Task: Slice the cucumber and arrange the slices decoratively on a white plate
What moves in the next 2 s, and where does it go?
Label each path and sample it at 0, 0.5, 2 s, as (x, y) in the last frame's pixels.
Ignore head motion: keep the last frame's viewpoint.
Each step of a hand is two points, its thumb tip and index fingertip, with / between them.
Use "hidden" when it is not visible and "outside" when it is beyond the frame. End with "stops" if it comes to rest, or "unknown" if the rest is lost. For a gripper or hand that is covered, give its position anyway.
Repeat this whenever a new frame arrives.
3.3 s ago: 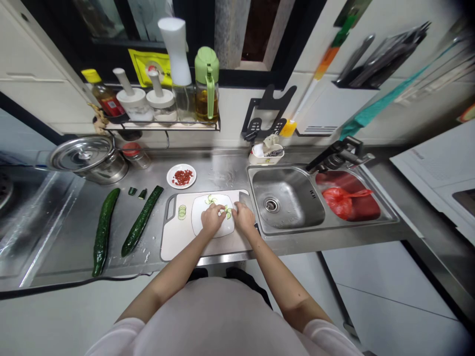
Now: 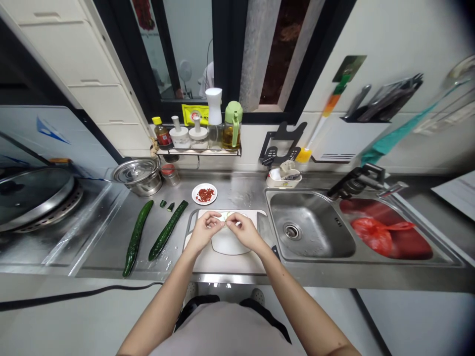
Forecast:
left hand: (225, 222)/(221, 219) (227, 222)/(225, 228) (225, 243)/(231, 237)
right hand: (228, 222)/(227, 224) (231, 223)/(230, 226) (234, 244)/(233, 247)

